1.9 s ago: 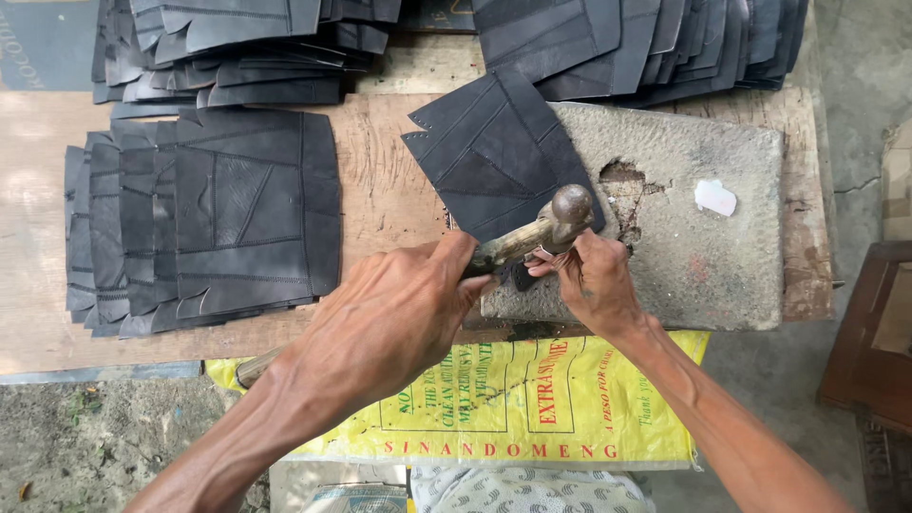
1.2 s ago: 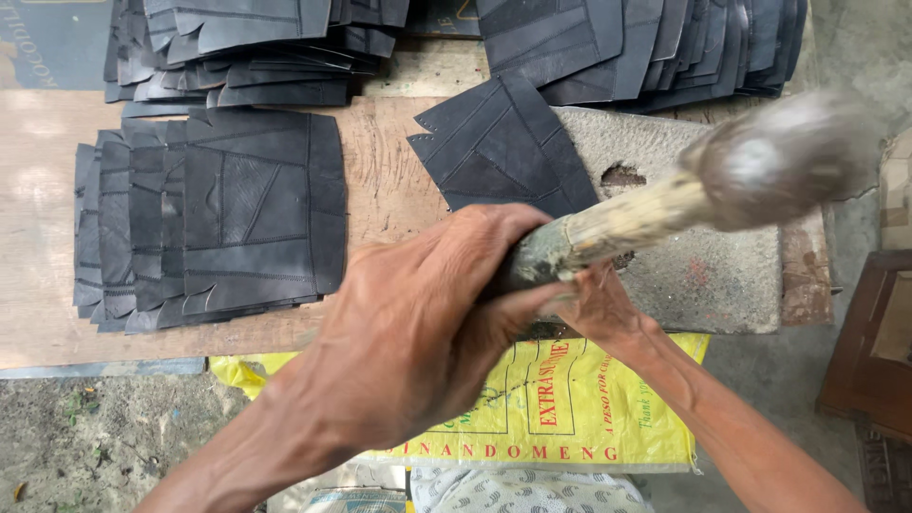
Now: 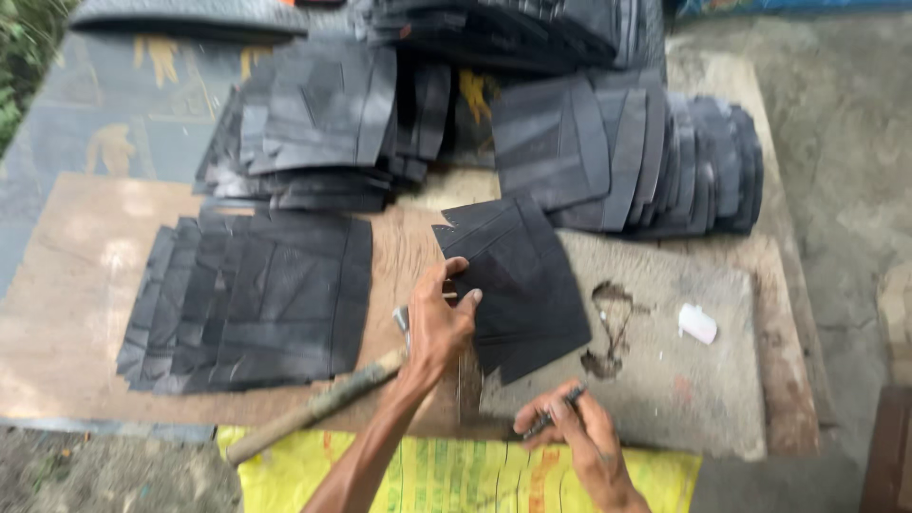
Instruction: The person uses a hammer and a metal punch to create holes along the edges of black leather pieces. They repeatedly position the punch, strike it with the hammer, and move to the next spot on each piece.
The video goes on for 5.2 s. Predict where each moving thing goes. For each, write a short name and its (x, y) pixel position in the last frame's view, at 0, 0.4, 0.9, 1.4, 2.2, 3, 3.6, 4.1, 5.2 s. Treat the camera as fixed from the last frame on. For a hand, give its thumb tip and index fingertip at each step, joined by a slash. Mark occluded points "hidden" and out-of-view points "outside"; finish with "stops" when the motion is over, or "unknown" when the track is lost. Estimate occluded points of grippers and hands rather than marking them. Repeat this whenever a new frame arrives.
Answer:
wooden-handled ball-peen hammer: (346, 390) (346, 390) (346, 390) (346, 390) (346, 390) (346, 390) (363, 398) (373, 428) (496, 425)
thin metal punch: (551, 413) (547, 410) (565, 410) (558, 442) (685, 285) (579, 364) (543, 371) (543, 372) (536, 367)
black patchwork leather piece: (513, 289) (542, 123) (547, 150) stops
black patchwork leather piece: (311, 296) (311, 296) (290, 283) (226, 285) (539, 333) (533, 312) (548, 311) stops
left hand: (480, 287)/(466, 256) (497, 119)/(461, 63) (310, 281)/(254, 249) (221, 302)/(207, 264) (487, 364)/(474, 324) (492, 354)/(477, 320) (397, 385)/(367, 370) (398, 426)/(377, 424) (502, 410)/(470, 409)
right hand: (557, 401)/(544, 412) (556, 389)/(549, 399) (564, 396)/(557, 405) (568, 411)/(552, 427) (678, 281)/(669, 286) (572, 363)/(562, 363) (539, 372)/(532, 374) (536, 378)/(529, 378) (535, 369)/(536, 362)

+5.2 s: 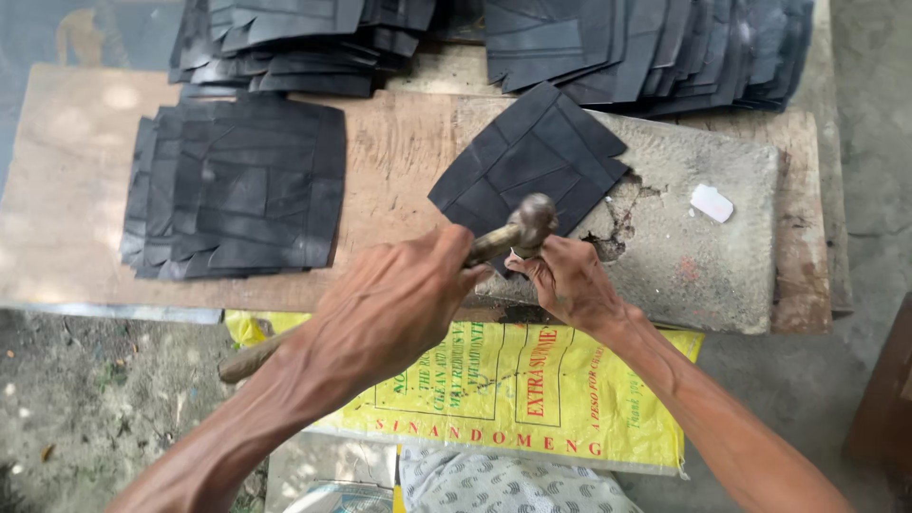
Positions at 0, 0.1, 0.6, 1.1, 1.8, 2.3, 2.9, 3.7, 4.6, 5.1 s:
wooden-handled ball-peen hammer: (453, 259) (455, 251) (455, 244) (468, 246) (452, 237) (498, 220) (461, 244) (468, 242) (454, 237) (465, 243)
thin metal punch: (522, 256) (526, 258) (527, 258) (527, 251) (528, 252) (541, 275) (531, 251) (534, 251) (547, 252) (543, 256)
left hand: (474, 272)/(443, 274) (469, 269)/(455, 254) (473, 263)/(450, 248) (492, 257)/(458, 267) (479, 253)/(439, 261) (536, 248)/(522, 199) (482, 259)/(450, 260) (491, 257)/(457, 256) (479, 255)/(442, 261) (484, 267)/(449, 267)
right hand: (521, 258)/(522, 253) (523, 249)/(521, 244) (520, 247)/(516, 243) (515, 253)/(519, 247) (524, 242)/(519, 236) (520, 263)/(515, 250) (532, 236)/(523, 232) (521, 244)/(523, 243) (542, 253)/(537, 256) (542, 261)/(530, 258)

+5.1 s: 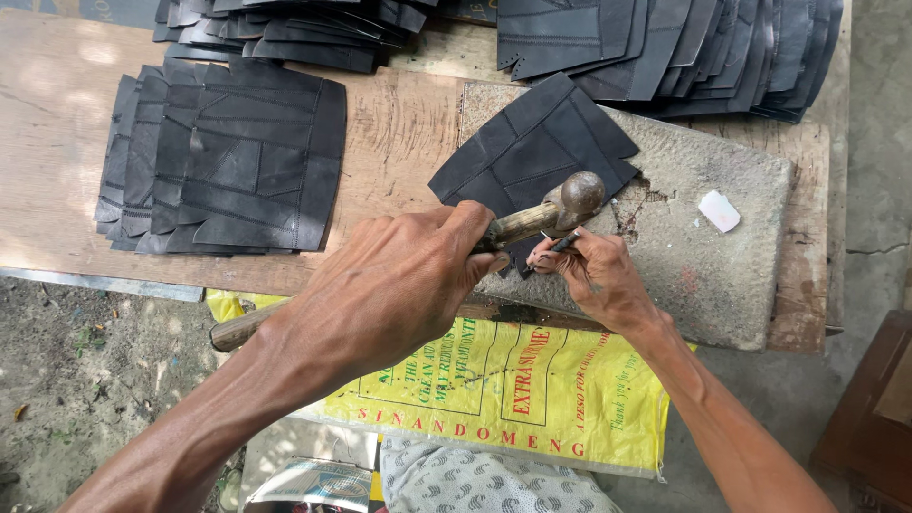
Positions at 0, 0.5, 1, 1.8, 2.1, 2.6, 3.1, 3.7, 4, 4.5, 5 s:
wooden-handled ball-peen hammer: (482, 238) (485, 238) (504, 239) (496, 249) (494, 243) (536, 236) (495, 243) (512, 231) (495, 252) (491, 248) (506, 238)
left hand: (497, 263)/(460, 261) (499, 264)/(466, 257) (522, 269)/(477, 260) (512, 270)/(474, 269) (512, 261)/(474, 259) (564, 267)/(551, 233) (505, 269)/(470, 267) (533, 260)/(500, 250) (534, 261)/(494, 262) (505, 272)/(468, 269) (528, 266)/(494, 257)
right hand: (550, 256)/(538, 253) (544, 259)/(536, 255) (540, 260)/(537, 257) (541, 252)/(539, 249) (543, 245)/(540, 247) (544, 271)/(544, 262) (548, 243)/(548, 246) (541, 256)/(546, 251) (548, 252)/(544, 246) (557, 238)/(548, 242) (558, 244)/(551, 247)

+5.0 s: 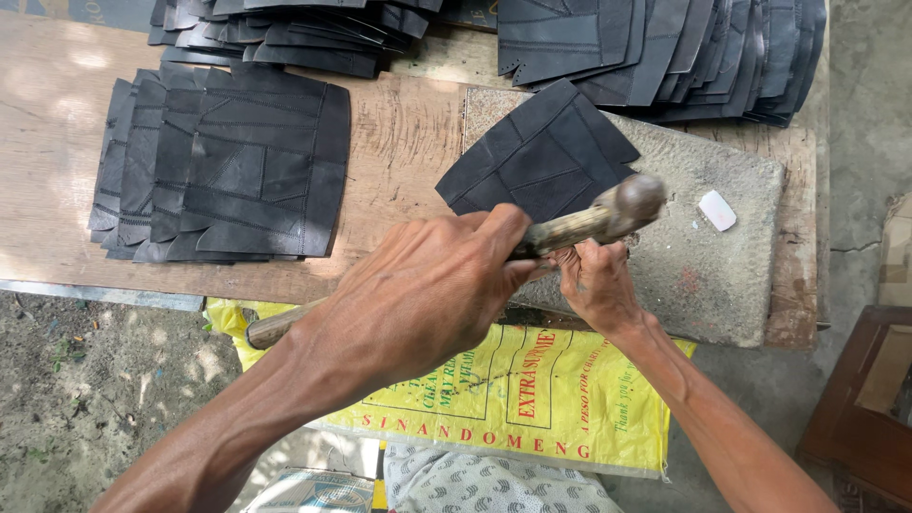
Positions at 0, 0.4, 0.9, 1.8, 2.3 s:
wooden-handled ball-peen hammer: (516, 244) (556, 223) (337, 262) stops
thin metal punch: (557, 256) (575, 258) (602, 260) (639, 271) (585, 256)
black patchwork leather piece: (537, 171) (537, 171) (537, 171) (479, 166) (498, 157)
left hand: (539, 271)/(503, 262) (603, 231)/(572, 220) (365, 257)/(350, 232) (415, 146)/(425, 113) (447, 130)/(462, 89)
right hand: (556, 248)/(550, 251) (550, 256)/(547, 256) (577, 256)/(565, 251) (645, 274)/(632, 270) (582, 259)/(568, 260)

